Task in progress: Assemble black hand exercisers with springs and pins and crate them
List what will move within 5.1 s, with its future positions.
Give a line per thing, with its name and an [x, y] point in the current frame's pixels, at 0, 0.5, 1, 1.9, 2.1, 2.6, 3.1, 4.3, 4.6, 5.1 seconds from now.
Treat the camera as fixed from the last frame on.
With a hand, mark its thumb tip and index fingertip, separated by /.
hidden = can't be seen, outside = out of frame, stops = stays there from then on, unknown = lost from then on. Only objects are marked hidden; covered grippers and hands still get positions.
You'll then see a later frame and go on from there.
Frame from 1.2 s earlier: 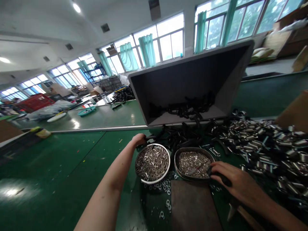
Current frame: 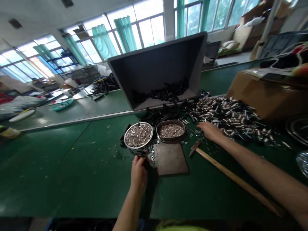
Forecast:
black hand exerciser handle (base of the assembly): [141, 154] [152, 154] [132, 160] [138, 174] [136, 173] [147, 188] [154, 190] [167, 181] [171, 183] [172, 179]
steel coil spring: hidden [195, 133] [187, 150] [173, 170] [174, 172] [166, 181] [167, 175] [171, 169] [172, 164] [175, 166]
left hand: [146, 154]/[145, 152] [150, 155]/[153, 145] [132, 159]/[134, 151] [134, 174]/[140, 169] [131, 173]/[137, 168] [160, 186]/[159, 181] [163, 184]/[163, 182] [172, 176]/[175, 179] [165, 164]/[178, 174] [174, 169]/[177, 178]
right hand: [203, 131]/[194, 131] [194, 135]/[193, 132] [186, 154]/[184, 149] [170, 174]/[173, 170] [171, 175]/[173, 169] [162, 186]/[164, 180] [163, 179]/[164, 174] [195, 135]/[196, 136] [176, 161]/[176, 163] [181, 142]/[180, 146]

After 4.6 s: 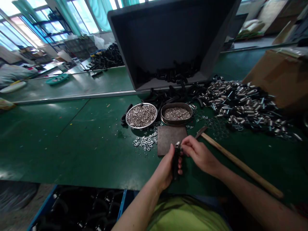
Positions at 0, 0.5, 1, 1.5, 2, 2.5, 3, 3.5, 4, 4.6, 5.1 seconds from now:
black hand exerciser handle (base of the assembly): [176, 162] [177, 159] [167, 157] [166, 161] [169, 163] [169, 163] [165, 161] [164, 160] [160, 146] [169, 147] [169, 146]
steel coil spring: [178, 145] [181, 147] [168, 139] [159, 144] [161, 145] [163, 144] [157, 145] [157, 142] [159, 134] hidden hidden
adjusting screw with black knob: hidden hidden hidden [217, 103] [175, 154] [173, 153] [172, 154] [172, 154] [165, 145] [171, 149] [171, 149]
left hand: [172, 144]/[183, 155] [181, 150]/[181, 159] [161, 139]/[173, 149] [162, 145]/[165, 151] [164, 146]/[167, 152] [165, 147]/[168, 149] [161, 149]/[164, 152] [161, 148]/[164, 152] [170, 149]/[157, 141] [176, 153]/[170, 141] [175, 154]/[169, 142]
right hand: [183, 142]/[183, 144] [189, 125]/[187, 128] [210, 103]/[207, 102] [216, 105]/[214, 104] [182, 153]/[177, 153] [171, 155]/[172, 150] [173, 155]/[173, 155] [171, 156]/[172, 155] [164, 139]/[169, 156] [144, 117]/[144, 119] [168, 135]/[169, 137]

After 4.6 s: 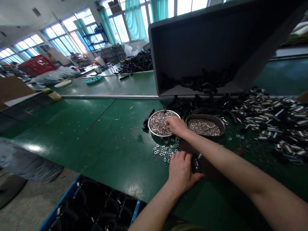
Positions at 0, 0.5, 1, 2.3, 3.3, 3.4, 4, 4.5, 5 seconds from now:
black hand exerciser handle (base of the assembly): [195, 166] [194, 163] [195, 166] [190, 171] [195, 164] [195, 164] [195, 164] [207, 168] [213, 181]
steel coil spring: hidden hidden hidden [191, 149] [202, 156] [201, 157] [202, 156] [211, 155] [212, 156]
adjusting screw with black knob: [198, 169] [197, 168] hidden [184, 157] [198, 170] [198, 170] [198, 169] [221, 173] hidden
wooden-handled hammer: [283, 197] [283, 197] [283, 197] [283, 197] [287, 196] [291, 196] [268, 194] [293, 201] [293, 201]
left hand: [204, 175]/[197, 159] [201, 175]/[195, 159] [200, 175]/[195, 153] [184, 152]/[192, 157] [201, 178]/[194, 160] [201, 178]/[194, 160] [202, 177]/[194, 159] [220, 183]/[205, 162] [146, 117]/[153, 115]
right hand: [167, 126]/[167, 127] [195, 151]/[196, 154] [196, 152]/[196, 155] [199, 158]/[200, 161] [255, 176]/[260, 177] [258, 176]/[258, 176] [239, 176]/[224, 158] [224, 172]/[217, 158] [211, 166]/[206, 162]

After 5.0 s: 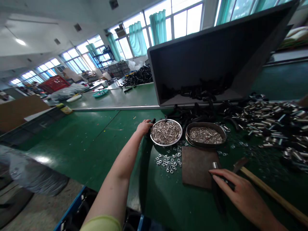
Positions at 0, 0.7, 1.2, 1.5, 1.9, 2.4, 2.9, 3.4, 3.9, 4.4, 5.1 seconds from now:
black hand exerciser handle (base of the assembly): [218, 192] [208, 199] [213, 213] [203, 205] [202, 204] [206, 205] [196, 184] [196, 184] [197, 185] [198, 186] [198, 188]
black hooked exerciser handle: [150, 126] [170, 171] [190, 186] [186, 180] [185, 185] [193, 188] [184, 179] [184, 179] [185, 175] [187, 172] [188, 172]
steel coil spring: [215, 166] [201, 168] [200, 180] [197, 176] [199, 177] [202, 182] [195, 166] stops
adjusting screw with black knob: hidden hidden hidden [208, 190] [207, 186] [207, 182] [206, 178] [206, 178] [208, 179] stops
wooden-handled hammer: [271, 192] [271, 192] [271, 192] [271, 192] [271, 192] [271, 192] [271, 192] [271, 192] [271, 192] [271, 192] [245, 196]
left hand: [148, 127]/[155, 125] [182, 181]/[175, 165] [220, 212]/[200, 184] [207, 198]/[189, 165] [206, 206]/[187, 167] [213, 210]/[198, 172] [168, 139]/[167, 138] [166, 135]/[166, 134] [186, 171]/[187, 170] [192, 168]/[190, 170] [194, 175]/[192, 171]
right hand: [214, 176]/[209, 172] [208, 176]/[203, 175] [207, 191]/[203, 193] [214, 189]/[207, 188] [195, 183]/[193, 188] [200, 182]/[198, 183] [176, 134]/[176, 136] [181, 133]/[180, 134] [195, 157]/[191, 155] [228, 172]/[228, 165] [218, 173]/[206, 163]

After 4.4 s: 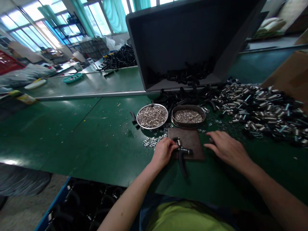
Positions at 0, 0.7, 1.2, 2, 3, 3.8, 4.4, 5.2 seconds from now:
black hand exerciser handle (base of the assembly): [181, 158] [181, 160] [180, 157] [181, 148] [181, 149] [183, 152] [183, 150] [181, 149]
black hooked exerciser handle: [172, 149] [173, 150] [172, 147] [188, 154] [187, 154] [187, 154] [188, 152] [188, 152]
steel coil spring: [180, 143] [179, 144] [181, 143] [184, 139] [184, 139] [185, 139] [184, 138] [183, 138]
wooden-handled hammer: [238, 160] [215, 156] [244, 167] hidden hidden hidden [240, 154] [233, 152]
left hand: [176, 146]/[175, 147] [178, 150]/[176, 147] [171, 154]/[177, 148] [182, 132]/[182, 129] [181, 136]/[178, 136] [185, 146]/[184, 146] [185, 145]/[182, 143] [180, 151]/[175, 144]
right hand: [205, 144]/[206, 139] [197, 145]/[188, 139] [220, 155]/[214, 146] [185, 115]/[186, 113] [188, 137]/[188, 136] [205, 141]/[203, 136] [235, 146]/[228, 139] [220, 148]/[209, 136]

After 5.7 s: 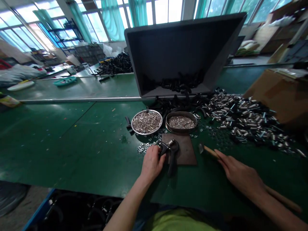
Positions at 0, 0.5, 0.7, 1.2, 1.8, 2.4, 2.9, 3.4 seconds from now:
black hand exerciser handle (base of the assembly): [167, 153] [126, 156] [110, 157] [107, 159] stops
black hooked exerciser handle: [173, 157] [130, 157] [114, 157] [114, 160] stops
steel coil spring: [171, 142] [128, 145] [111, 147] stops
black hand exerciser handle: hidden hidden [183, 107] [168, 148] [155, 150] [144, 146] [148, 145] [167, 166]
steel coil spring: hidden hidden hidden hidden [223, 122] [188, 148] [182, 156] [178, 157]
right hand: [219, 162]/[214, 151] [189, 111]/[183, 110] [181, 107]/[176, 107] [183, 151]/[174, 149] [220, 124]/[220, 126] [187, 150]/[183, 146] [180, 158]/[178, 156] [177, 156]/[175, 154]

